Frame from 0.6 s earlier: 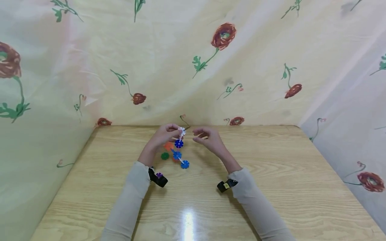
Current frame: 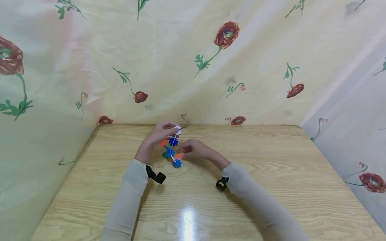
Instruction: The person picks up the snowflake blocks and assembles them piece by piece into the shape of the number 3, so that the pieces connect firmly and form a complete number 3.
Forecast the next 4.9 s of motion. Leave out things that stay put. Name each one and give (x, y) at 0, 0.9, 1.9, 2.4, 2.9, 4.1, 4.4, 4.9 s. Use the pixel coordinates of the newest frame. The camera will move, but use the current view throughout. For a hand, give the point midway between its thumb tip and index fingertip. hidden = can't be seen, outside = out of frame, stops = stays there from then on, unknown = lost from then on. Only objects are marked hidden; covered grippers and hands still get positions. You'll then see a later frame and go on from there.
multicolored snowflake block assembly: (174, 142) (184, 144) (187, 149) stops
orange snowflake block: (179, 157) (195, 146) (201, 129) (200, 129) stops
left hand: (185, 129) (192, 131) (200, 133) stops
right hand: (186, 155) (201, 145) (208, 127) stops

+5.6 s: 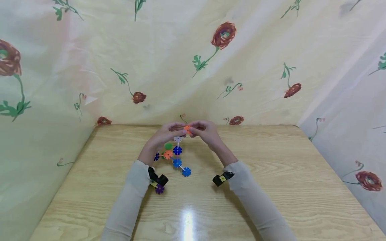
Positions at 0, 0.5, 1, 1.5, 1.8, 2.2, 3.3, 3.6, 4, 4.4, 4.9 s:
multicolored snowflake block assembly: (177, 150) (174, 151) (174, 151) (167, 148) (165, 148) (165, 149) (165, 151) (167, 150) (174, 151) (183, 154) (184, 156)
orange snowflake block: (188, 130) (185, 130) (183, 129) (175, 126) (172, 126) (172, 127) (172, 128) (174, 128) (178, 128) (184, 130) (186, 131)
dark green snowflake block: (165, 156) (165, 156) (165, 156) (165, 156) (165, 156) (165, 156) (168, 156) (176, 154) (187, 145) (193, 130) (192, 130)
left hand: (192, 129) (190, 128) (189, 129) (180, 126) (177, 126) (177, 126) (177, 127) (179, 127) (183, 128) (189, 129) (191, 131)
right hand: (195, 127) (192, 129) (190, 127) (188, 134) (179, 151) (178, 156) (177, 158) (181, 156) (192, 144) (200, 130) (199, 129)

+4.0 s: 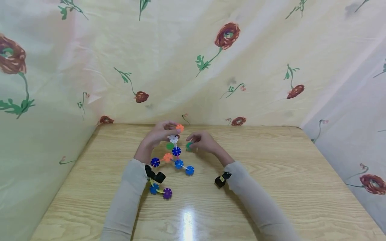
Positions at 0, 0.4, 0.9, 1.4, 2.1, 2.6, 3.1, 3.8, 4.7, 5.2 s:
multicolored snowflake block assembly: (176, 151) (185, 154) (186, 156) (186, 157) (184, 154) (181, 153) (173, 150) (167, 150) (168, 151) (170, 153)
orange snowflake block: (180, 128) (186, 130) (188, 131) (189, 133) (188, 130) (187, 130) (177, 128) (171, 127) (173, 129) (176, 130)
dark green snowflake block: (189, 145) (195, 130) (194, 130) (196, 131) (196, 130) (192, 129) hidden hidden hidden hidden
light green snowflake block: (170, 146) (170, 146) (170, 146) (170, 146) (170, 146) (170, 146) (170, 146) (170, 146) (178, 148) (187, 150)
left hand: (186, 128) (191, 129) (194, 131) (194, 132) (195, 129) (193, 128) (184, 126) (177, 125) (179, 127) (182, 128)
right hand: (194, 144) (202, 130) (201, 129) (201, 130) (202, 129) (199, 129) (197, 131) (183, 146) (182, 150) (191, 151)

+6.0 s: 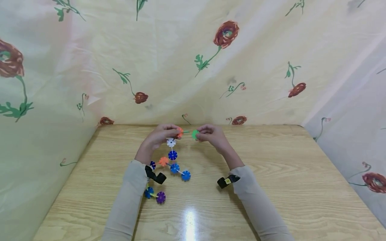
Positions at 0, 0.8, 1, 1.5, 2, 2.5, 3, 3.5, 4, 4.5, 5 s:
multicolored snowflake block assembly: (173, 155) (174, 156) (175, 155) (175, 154) (174, 154) (174, 154) (178, 151) (190, 149) (193, 153) (191, 156) (199, 151)
orange snowflake block: (180, 133) (181, 134) (183, 133) (183, 132) (184, 132) (184, 131) (188, 131) (203, 132) (207, 139) (211, 153) (218, 159)
dark green snowflake block: (186, 133) (187, 133) (189, 132) (189, 133) (190, 133) (190, 133) (194, 131) (208, 133) (212, 141) (216, 158) (219, 165)
light green snowflake block: (196, 135) (194, 134) (195, 133) (195, 133) (195, 134) (194, 134) (200, 133) (214, 136) (217, 143) (218, 163) (220, 171)
left hand: (187, 130) (189, 131) (190, 130) (192, 133) (193, 133) (193, 133) (191, 129) (173, 136) (169, 160) (170, 147) (180, 137)
right hand: (203, 133) (202, 133) (202, 131) (202, 131) (203, 132) (202, 132) (206, 130) (220, 132) (225, 141) (226, 162) (226, 172)

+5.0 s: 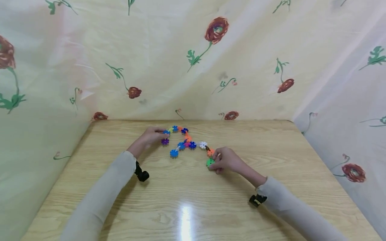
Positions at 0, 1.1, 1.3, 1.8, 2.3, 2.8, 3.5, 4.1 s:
multicolored snowflake block assembly: (192, 145) (191, 148) (192, 148) (194, 150) (191, 151) (190, 151) stops
dark green snowflake block: (211, 159) (209, 163) (209, 165) (202, 172) (199, 173) (199, 172) (194, 175) (193, 175)
light green snowflake block: (210, 163) (208, 167) (206, 169) (198, 175) (194, 177) (195, 177) (190, 179) (188, 180)
left hand: (173, 132) (171, 138) (174, 137) (181, 135) (180, 133) stops
right hand: (218, 165) (215, 167) (213, 170) (207, 178) (202, 177) (204, 176) (199, 178) (198, 179)

